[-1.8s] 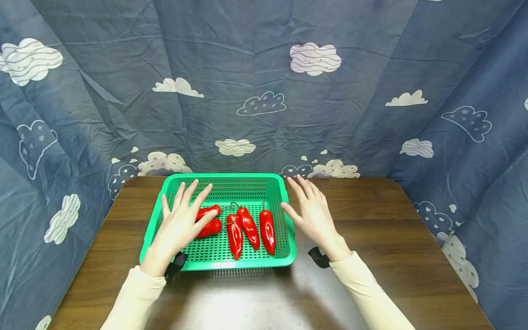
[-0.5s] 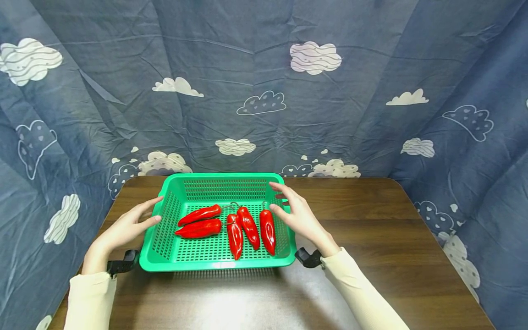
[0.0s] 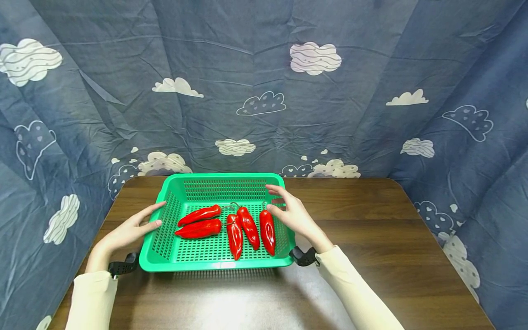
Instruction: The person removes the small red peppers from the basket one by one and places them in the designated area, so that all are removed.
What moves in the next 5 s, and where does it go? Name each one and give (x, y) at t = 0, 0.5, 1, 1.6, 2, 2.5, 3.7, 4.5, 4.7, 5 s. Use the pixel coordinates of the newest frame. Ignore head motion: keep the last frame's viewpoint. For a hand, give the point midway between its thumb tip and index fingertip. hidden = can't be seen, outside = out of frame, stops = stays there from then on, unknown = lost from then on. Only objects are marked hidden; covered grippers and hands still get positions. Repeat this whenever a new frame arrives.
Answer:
small red pepper: (267, 231) (267, 231) (267, 231) (267, 231) (264, 233) (259, 232) (256, 233) (253, 231) stops
right hand: (273, 195) (270, 198) (267, 200) (263, 207) (261, 209) (261, 208) (256, 217) stops

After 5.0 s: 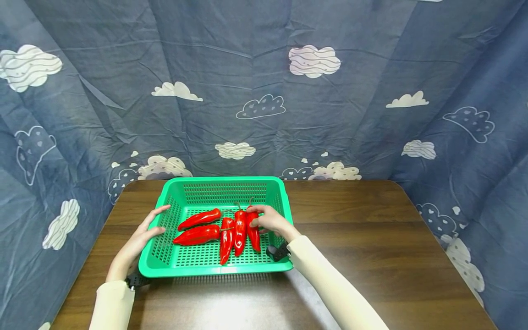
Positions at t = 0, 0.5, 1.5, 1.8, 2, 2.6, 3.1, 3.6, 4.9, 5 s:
small red pepper: (253, 231) (252, 224) (263, 216) (268, 214) (272, 213) (288, 211) (297, 212) (306, 213) (311, 220) (311, 221)
right hand: (256, 217) (256, 212) (269, 203) (275, 201) (279, 200) (295, 199) (305, 199) (313, 201) (318, 209) (318, 210)

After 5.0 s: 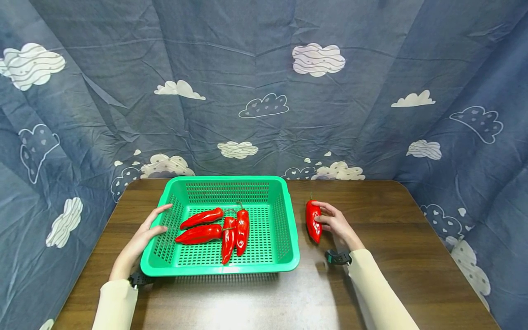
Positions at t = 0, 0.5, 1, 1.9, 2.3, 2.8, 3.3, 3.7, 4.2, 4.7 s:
right hand: (321, 210) (319, 211) (318, 210) (322, 209) (325, 207) (321, 202) (313, 194) (308, 193) (301, 191) (288, 193)

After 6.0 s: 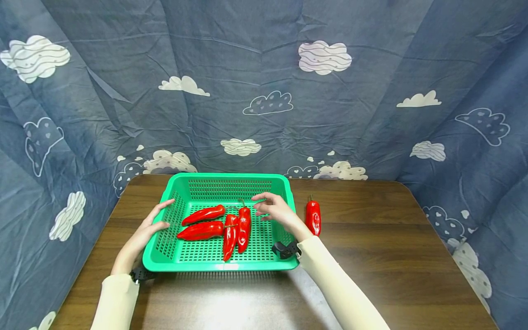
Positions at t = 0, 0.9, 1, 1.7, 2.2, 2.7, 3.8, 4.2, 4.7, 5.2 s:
small red pepper: (244, 229) (244, 229) (244, 229) (244, 231) (243, 227) (247, 220) (273, 214) (283, 213) (295, 212) (305, 211)
right hand: (262, 203) (254, 204) (254, 205) (247, 216) (247, 211) (251, 205) (279, 200) (289, 198) (302, 197) (313, 198)

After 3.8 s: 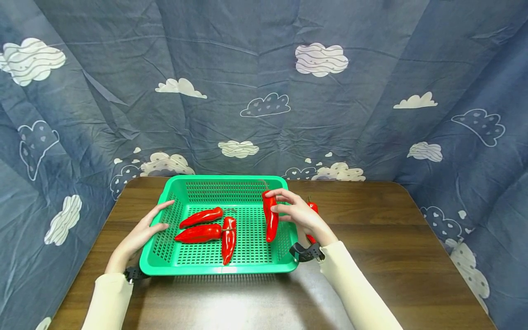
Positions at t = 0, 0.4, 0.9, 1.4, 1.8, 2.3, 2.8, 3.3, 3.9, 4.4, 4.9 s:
small red pepper: (271, 216) (280, 214) (292, 214) (303, 213) (313, 216) (320, 217) (325, 218) (328, 221) (326, 223) stops
right hand: (276, 202) (287, 200) (300, 199) (311, 199) (320, 201) (327, 204) (333, 205) (336, 208) (335, 210) stops

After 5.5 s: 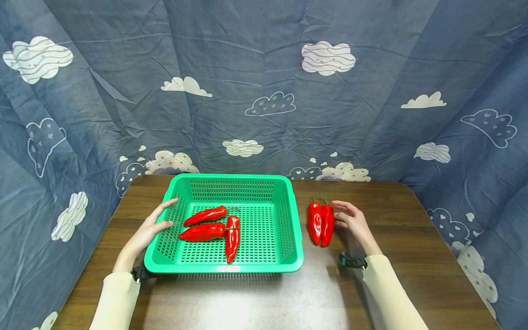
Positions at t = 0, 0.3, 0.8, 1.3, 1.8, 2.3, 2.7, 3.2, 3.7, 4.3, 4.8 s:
right hand: (341, 207) (339, 206) (329, 199) (315, 197) (297, 198) (282, 199) (273, 200) (260, 207) (249, 212) (244, 216) (239, 222)

